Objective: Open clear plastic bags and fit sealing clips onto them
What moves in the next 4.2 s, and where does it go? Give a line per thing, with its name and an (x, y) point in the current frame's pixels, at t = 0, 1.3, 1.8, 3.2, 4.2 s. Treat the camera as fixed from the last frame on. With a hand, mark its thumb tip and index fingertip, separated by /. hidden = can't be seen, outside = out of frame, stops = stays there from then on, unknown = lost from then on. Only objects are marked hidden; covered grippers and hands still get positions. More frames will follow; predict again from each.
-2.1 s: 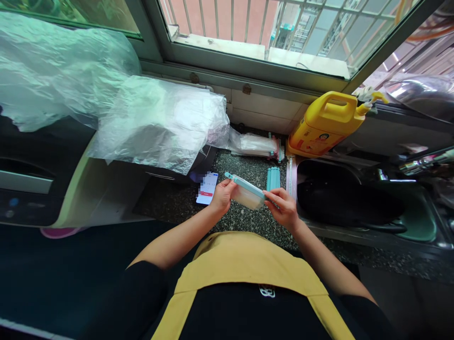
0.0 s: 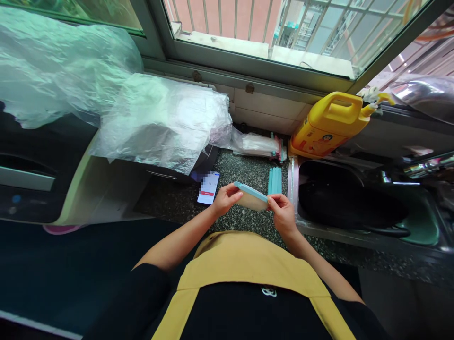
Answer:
small folded clear plastic bag: (251, 200) (252, 205) (252, 205) (254, 190) (259, 177)
teal sealing clip: (251, 192) (253, 194) (254, 193) (257, 181) (266, 169)
left hand: (245, 193)/(243, 192) (251, 190)/(248, 195) (250, 188)/(248, 194) (237, 190)/(237, 182) (259, 162)/(253, 163)
right hand: (267, 197)/(268, 200) (257, 203)/(257, 204) (257, 202)/(257, 203) (260, 189)/(259, 190) (267, 186)/(268, 189)

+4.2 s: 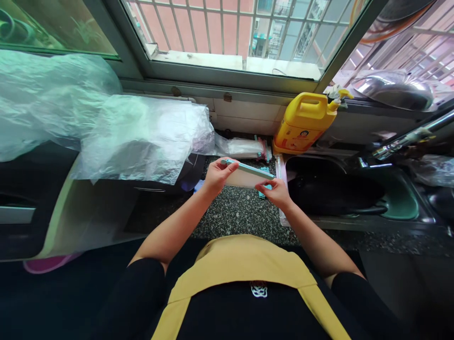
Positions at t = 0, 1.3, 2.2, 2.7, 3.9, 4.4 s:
small folded clear plastic bag: (245, 178) (254, 157) (251, 153) (250, 148) hidden (237, 147)
teal sealing clip: (250, 169) (260, 148) (256, 148) (257, 146) hidden (257, 145)
left hand: (241, 163)/(237, 165) (255, 146)/(252, 151) (249, 149)/(249, 151) (246, 142)/(246, 146) (114, 139)/(119, 142) (140, 144)/(146, 148)
right hand: (254, 185)/(257, 188) (260, 157)/(261, 160) (255, 155)/(256, 155) (259, 149)/(260, 149) (193, 138)/(188, 140) (185, 160)/(189, 161)

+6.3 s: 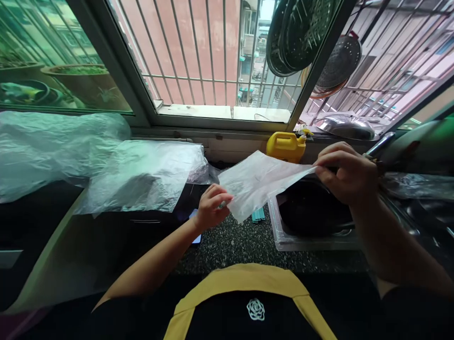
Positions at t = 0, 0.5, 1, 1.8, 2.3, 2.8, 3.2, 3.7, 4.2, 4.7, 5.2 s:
clear plastic bag: (259, 181) (248, 189) (244, 201) (240, 204) (229, 198) (227, 196) (219, 194) (211, 187) (229, 181) (238, 194) (249, 194)
left hand: (231, 199)/(234, 198) (246, 189)/(246, 182) (244, 186)/(242, 190) (229, 173)/(227, 176) (205, 158)/(201, 161) (213, 155)/(209, 160) (206, 153)/(202, 160) (192, 154)/(188, 159) (186, 167)/(182, 172) (204, 163)/(201, 164) (238, 167)/(234, 168)
right hand: (314, 166)/(316, 170) (265, 189)/(270, 195) (259, 198)/(260, 193) (254, 209)/(252, 202) (257, 206)/(258, 206) (253, 198)/(247, 198) (251, 201)/(252, 202) (235, 191)/(237, 191) (266, 181)/(266, 183) (271, 167)/(270, 166) (246, 167)/(245, 169)

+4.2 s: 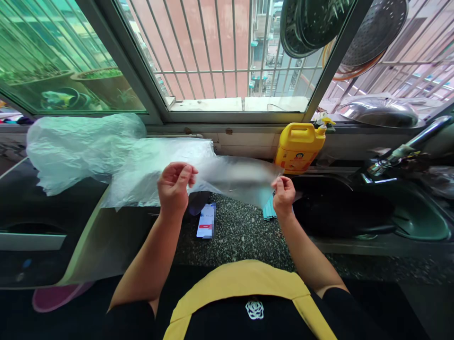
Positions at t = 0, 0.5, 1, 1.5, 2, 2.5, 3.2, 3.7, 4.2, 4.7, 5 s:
clear plastic bag: (238, 179) (247, 193) (258, 194) (255, 192) (252, 195) (238, 192) (240, 188) (238, 185) (238, 195) (246, 198) (245, 193)
left hand: (192, 166)/(189, 170) (210, 162)/(208, 162) (246, 164)/(242, 165) (248, 165)/(244, 166) (247, 167)/(246, 166) (226, 167)/(223, 169) (222, 166)/(220, 167) (220, 166)/(219, 167) (211, 166)/(210, 162) (255, 172)/(251, 176) (250, 170)/(247, 174)
right hand: (279, 178)/(279, 180) (284, 163)/(282, 163) (256, 164)/(255, 166) (245, 168)/(245, 170) (242, 169)/(241, 172) unknown

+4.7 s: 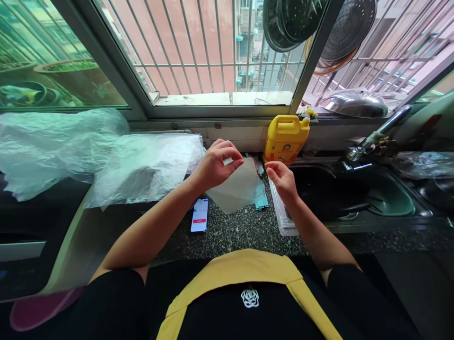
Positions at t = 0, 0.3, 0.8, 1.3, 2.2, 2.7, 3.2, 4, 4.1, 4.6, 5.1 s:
clear plastic bag: (236, 186) (236, 184) (232, 181) (232, 179) (229, 173) (247, 169) (244, 167) (237, 171) (237, 171) (237, 173) (243, 180)
left hand: (243, 160)/(241, 165) (239, 159)/(236, 163) (231, 157)/(229, 161) (233, 159)/(229, 164) (215, 148)/(212, 148) (220, 171)/(235, 174) (226, 168)/(225, 170) (217, 160)/(213, 159) (217, 159)/(210, 154) (214, 160)/(212, 153) (237, 169)/(236, 171)
right hand: (265, 171)/(264, 169) (266, 183)/(259, 193) (260, 186)/(261, 190) (242, 175)/(241, 170) (240, 175)/(243, 177) (260, 161)/(264, 163) (264, 163)/(267, 152) (260, 169)/(259, 167) (259, 170)/(259, 169) (262, 169)/(263, 172) (255, 167)/(257, 167)

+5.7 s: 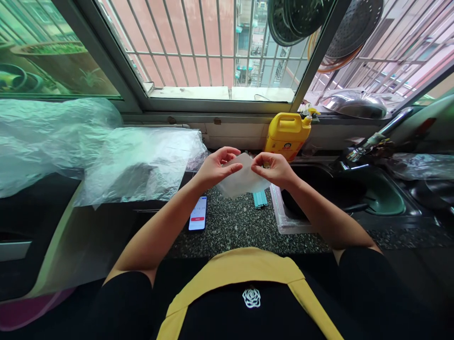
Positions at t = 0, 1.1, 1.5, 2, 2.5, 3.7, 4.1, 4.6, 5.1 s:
clear plastic bag: (243, 178) (243, 169) (248, 168) (240, 177) (236, 182) (236, 176) (233, 179) (233, 184) (235, 190)
left hand: (242, 165)/(239, 157) (233, 161)/(231, 162) (234, 164)/(232, 165) (236, 161)/(235, 163) (239, 163)/(239, 166) (229, 164)/(227, 167) (235, 159)/(234, 162) (236, 165)/(235, 169) (225, 162)/(234, 164)
right hand: (250, 167)/(253, 169) (261, 158)/(263, 161) (267, 156)/(270, 159) (252, 170)/(252, 171) (247, 168)/(246, 165) (245, 172)/(251, 177) (241, 179)/(248, 184) (238, 190)/(244, 193) (242, 186)/(246, 190)

